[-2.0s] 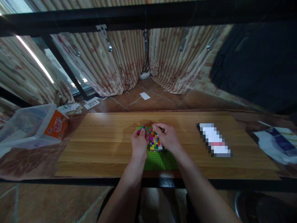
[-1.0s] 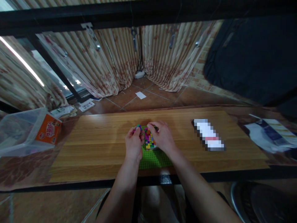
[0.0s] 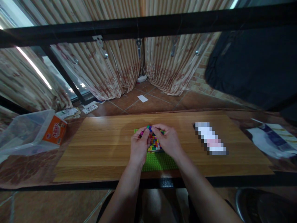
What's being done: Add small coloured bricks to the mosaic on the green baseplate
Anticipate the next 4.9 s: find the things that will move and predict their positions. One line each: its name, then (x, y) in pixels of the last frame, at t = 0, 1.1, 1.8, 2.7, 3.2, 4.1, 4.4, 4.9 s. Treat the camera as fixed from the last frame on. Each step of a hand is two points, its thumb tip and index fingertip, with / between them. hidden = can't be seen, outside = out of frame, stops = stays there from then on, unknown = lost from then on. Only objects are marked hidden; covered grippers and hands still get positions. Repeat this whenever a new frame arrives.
handful of small coloured bricks: (141, 134) (143, 134) (135, 132) (138, 135) hidden hidden hidden hidden
left hand: (151, 128)/(151, 130) (152, 129)/(152, 132) (142, 126)/(141, 132) (143, 127)/(141, 133) (145, 128)/(144, 134) stops

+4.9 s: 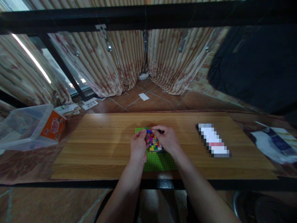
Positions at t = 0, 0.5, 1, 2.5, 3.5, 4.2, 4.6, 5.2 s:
left hand: (149, 126)/(147, 133) (149, 126)/(147, 133) (149, 127)/(148, 134) (152, 131)/(154, 134) (148, 128)/(144, 132) stops

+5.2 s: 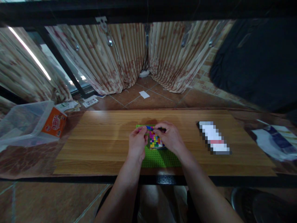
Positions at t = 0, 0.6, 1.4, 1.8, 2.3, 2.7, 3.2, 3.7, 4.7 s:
right hand: (154, 130)/(153, 130) (155, 130)/(153, 130) (155, 129)/(154, 130) (155, 129)/(155, 131) (157, 127)/(154, 127) (156, 128)/(154, 127) (155, 127)/(153, 127) (154, 128)/(153, 128) (156, 124)/(153, 127)

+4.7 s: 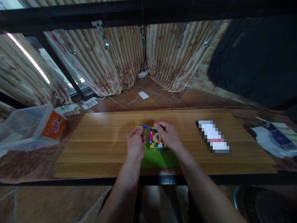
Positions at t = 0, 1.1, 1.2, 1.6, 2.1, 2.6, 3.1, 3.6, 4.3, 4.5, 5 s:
small blue brick: (145, 127) (148, 128) (149, 128) (154, 125) (157, 130) stops
left hand: (146, 126)/(143, 130) (149, 127)/(147, 131) (149, 127)/(148, 130) (151, 126)/(150, 127) (140, 123)/(147, 126) (139, 125)/(147, 127) (142, 124)/(148, 127) (136, 124)/(146, 124) (134, 123)/(141, 118) (137, 123)/(145, 118) (141, 124)/(148, 120)
right hand: (155, 125)/(152, 127) (154, 124)/(151, 126) (153, 125)/(150, 127) (157, 125)/(155, 127) (158, 129)/(158, 131) (158, 129)/(157, 125) (157, 130)/(154, 127) (158, 127)/(156, 125) (146, 134)/(145, 132) (150, 129)/(146, 127) (151, 128)/(147, 128)

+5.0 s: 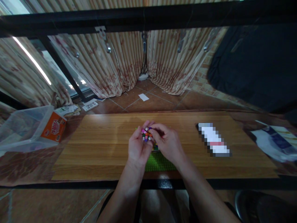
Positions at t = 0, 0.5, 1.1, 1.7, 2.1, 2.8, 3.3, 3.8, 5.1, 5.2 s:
handful of small coloured bricks: (147, 134) (146, 137) (148, 140) (147, 141) (146, 142) (145, 140) stops
small purple brick: (150, 129) (153, 125) (154, 127) (153, 128) (153, 128) (156, 127) (162, 124) (160, 131) hidden hidden
left hand: (141, 126)/(149, 122) (154, 128)/(153, 131) (154, 127)/(153, 134) (155, 130)/(152, 134) (153, 129)/(151, 133) (150, 127)/(150, 130) stops
right hand: (152, 131)/(148, 130) (154, 127)/(152, 127) (156, 129)/(151, 126) (154, 130)/(149, 130) (155, 129)/(150, 128) (158, 127)/(153, 125) (164, 125)/(160, 124) (161, 130)/(159, 129) (160, 133)/(160, 129) (160, 132)/(161, 128)

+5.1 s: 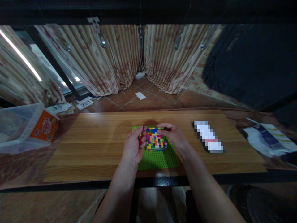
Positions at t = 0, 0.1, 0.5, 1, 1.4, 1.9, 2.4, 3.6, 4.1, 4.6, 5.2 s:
handful of small coloured bricks: (140, 138) (140, 138) (141, 139) (143, 139) (145, 140) (145, 141) (145, 142) (141, 138) (140, 137) (140, 136) (142, 138)
left hand: (145, 126)/(145, 129) (145, 126)/(146, 129) (146, 126)/(146, 130) (148, 127)/(147, 130) (151, 127)/(148, 135) (154, 128)/(151, 135) (155, 129)/(150, 134) (146, 124)/(147, 131) (143, 124)/(146, 130) (142, 129)/(146, 129) (147, 127)/(147, 130)
right hand: (157, 131)/(157, 127) (157, 131)/(157, 127) (157, 131)/(156, 127) (157, 130)/(156, 125) (151, 130)/(147, 126) (152, 130)/(149, 128) (153, 132)/(149, 132) (159, 131)/(160, 129) (159, 131)/(159, 128) (160, 131)/(160, 126) (159, 130)/(159, 125)

